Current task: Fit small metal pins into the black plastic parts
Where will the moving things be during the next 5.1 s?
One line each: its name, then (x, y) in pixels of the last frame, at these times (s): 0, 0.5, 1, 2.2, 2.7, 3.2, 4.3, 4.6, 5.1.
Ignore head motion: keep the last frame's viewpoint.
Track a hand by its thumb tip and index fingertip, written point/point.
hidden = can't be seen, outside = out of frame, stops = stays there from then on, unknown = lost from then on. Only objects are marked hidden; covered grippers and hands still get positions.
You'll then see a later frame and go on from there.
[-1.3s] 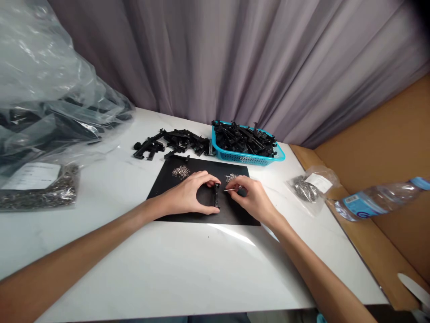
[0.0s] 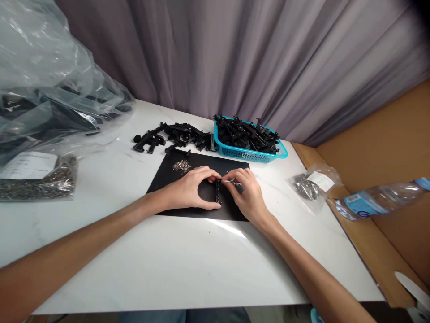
black plastic part: (218, 191) (219, 192) (219, 193) (218, 192) (219, 191) (218, 192) (214, 181) (214, 170) (247, 129)
thin metal tool: (232, 181) hidden hidden (222, 197) (229, 180) (226, 180) hidden hidden hidden
left hand: (220, 208)/(222, 183) (220, 208)/(221, 184) (221, 207)/(221, 183) (218, 205)/(222, 184) (220, 207)/(223, 183) (220, 207)/(222, 185) (212, 196)/(220, 174) (213, 182)/(212, 158) (170, 154)/(176, 152)
right hand: (227, 180)/(223, 183) (226, 182)/(222, 184) (225, 181)/(223, 183) (225, 187)/(216, 184) (238, 170)/(231, 180) (231, 173)/(224, 180) (214, 185)/(218, 184) (219, 173)/(215, 172) (243, 121)/(243, 130)

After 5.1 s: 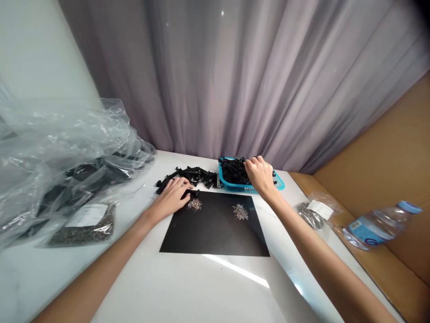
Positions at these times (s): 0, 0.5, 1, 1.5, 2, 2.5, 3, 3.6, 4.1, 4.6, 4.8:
black plastic part: (190, 191) (182, 185) (179, 183) (199, 189) (214, 200) (224, 213) stops
left hand: (190, 193)/(194, 191) (191, 183)/(190, 186) (188, 178)/(187, 181) (208, 192)/(208, 178) (220, 203)/(221, 195) (230, 228)/(231, 202) (230, 228)/(236, 203) (226, 223)/(232, 201) stops
right hand: (246, 161)/(246, 168) (209, 215)/(202, 208) (201, 219)/(199, 222) (205, 234)/(200, 226) (235, 217)/(231, 219) (235, 220)/(233, 220) (236, 221)/(236, 225) (230, 222)/(228, 223) (232, 220)/(229, 220) (231, 221)/(228, 221) (232, 224)/(229, 223)

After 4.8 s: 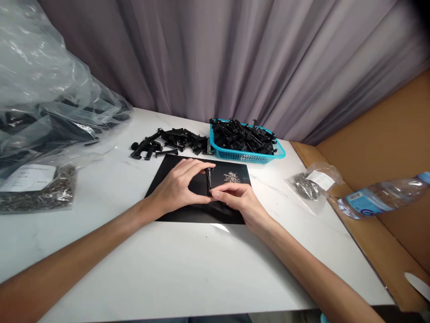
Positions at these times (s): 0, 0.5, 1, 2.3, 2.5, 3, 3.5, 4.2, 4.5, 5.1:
black plastic part: (208, 181) (210, 183) (210, 185) (211, 188) (211, 189) (210, 187) (211, 188) (208, 190) (211, 183) (209, 184)
thin metal tool: hidden hidden hidden hidden hidden hidden (232, 187) (216, 200) (222, 197) (230, 193)
left hand: (210, 192)/(215, 168) (213, 193)/(217, 169) (212, 195)/(218, 171) (212, 198)/(220, 175) (212, 198)/(220, 176) (214, 200)/(217, 176) (219, 206)/(216, 181) (214, 204)/(214, 182) (220, 200)/(217, 180) (220, 199)/(216, 177)
right hand: (214, 194)/(212, 193) (217, 196)/(215, 197) (218, 201)/(212, 203) (220, 200)/(215, 205) (213, 202)/(218, 200) (212, 199)/(218, 202) (237, 174)/(229, 189) (221, 192)/(215, 201) (259, 163)/(247, 178) (232, 184)/(228, 187)

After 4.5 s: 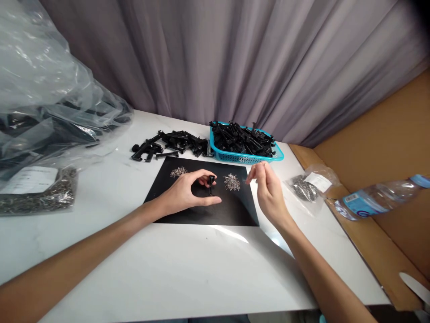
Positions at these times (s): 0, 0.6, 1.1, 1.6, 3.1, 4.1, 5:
black plastic part: (211, 186) (209, 186) (211, 191) (213, 193) (217, 199) stops
thin metal tool: (222, 199) (230, 195) hidden hidden hidden (216, 196) hidden
left hand: (219, 202)/(216, 182) (220, 201)/(216, 179) (218, 208)/(216, 183) (220, 213)/(218, 186) (226, 217)/(218, 189) (220, 216)/(218, 189) (222, 218)/(220, 189)
right hand: (258, 166)/(246, 180) (232, 186)/(228, 189) (230, 189)/(227, 190) (231, 186)/(228, 188) (220, 186)/(219, 188) (220, 193)/(211, 192) (236, 182)/(230, 190)

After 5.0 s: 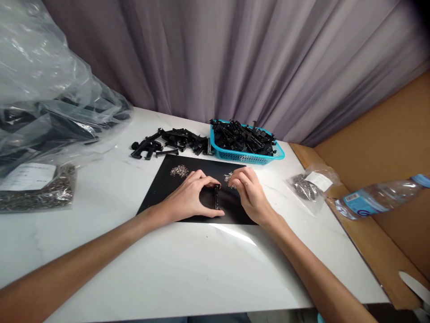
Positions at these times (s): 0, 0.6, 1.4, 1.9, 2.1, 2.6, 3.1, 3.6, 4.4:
right hand: (237, 180)/(230, 188) (224, 188)/(219, 191) (223, 188)/(223, 191) (221, 192)/(219, 195) (225, 187)/(221, 191) (226, 194)/(218, 191) (227, 193)/(218, 191) (228, 190)/(218, 189) (230, 180)/(228, 186)

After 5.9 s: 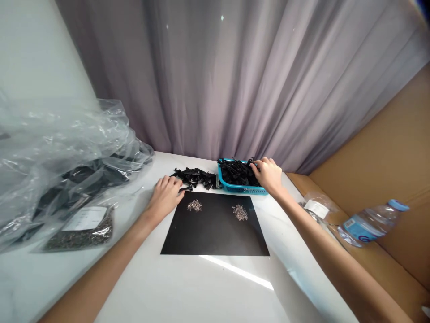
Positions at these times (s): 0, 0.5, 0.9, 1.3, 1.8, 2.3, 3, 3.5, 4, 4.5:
black plastic part: (184, 188) (188, 187) (187, 181) (204, 188) (226, 200) (238, 198) (223, 205) (219, 205) (230, 208) (229, 216)
thin metal tool: hidden (216, 218) (210, 218) (228, 225) (236, 220) hidden hidden hidden hidden (244, 212)
left hand: (184, 190)/(184, 189) (193, 188)/(191, 189) (194, 188)/(191, 179) (210, 195)/(209, 181) (223, 215)/(221, 205) (223, 213)/(222, 209) (228, 209)/(218, 212) (229, 210)/(228, 202) (232, 206)/(231, 209) (236, 231)/(230, 212)
right hand: (254, 162)/(255, 164) (214, 214)/(210, 206) (208, 213)/(206, 212) (228, 220)/(224, 222) (235, 215)/(229, 216) (245, 198)/(241, 198) (233, 211)/(221, 209) (240, 206)/(236, 205) (235, 209)/(230, 205) (233, 210)/(229, 210)

